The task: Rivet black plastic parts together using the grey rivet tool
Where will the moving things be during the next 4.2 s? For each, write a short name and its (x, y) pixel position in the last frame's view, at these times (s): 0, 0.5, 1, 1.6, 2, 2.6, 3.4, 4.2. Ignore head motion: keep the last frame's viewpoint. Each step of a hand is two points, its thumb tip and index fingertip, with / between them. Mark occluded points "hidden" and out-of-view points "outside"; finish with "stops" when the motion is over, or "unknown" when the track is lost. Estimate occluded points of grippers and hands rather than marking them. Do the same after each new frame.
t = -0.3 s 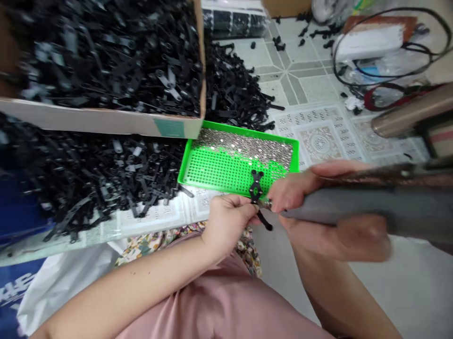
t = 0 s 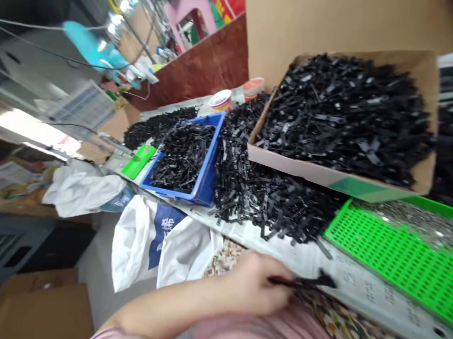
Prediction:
small black plastic piece: hidden hidden hidden (231, 214) (233, 211) (277, 251) (277, 228) (286, 222)
black plastic link arm: (323, 249) (323, 249) hidden hidden hidden hidden (281, 266) (291, 258)
left hand: (290, 298)/(302, 301) (182, 167)/(183, 166) (176, 158)/(175, 150) (233, 211)/(233, 208) (236, 212)/(236, 212) (282, 254)/(278, 263) (282, 244)/(279, 256) (293, 231)/(294, 226)

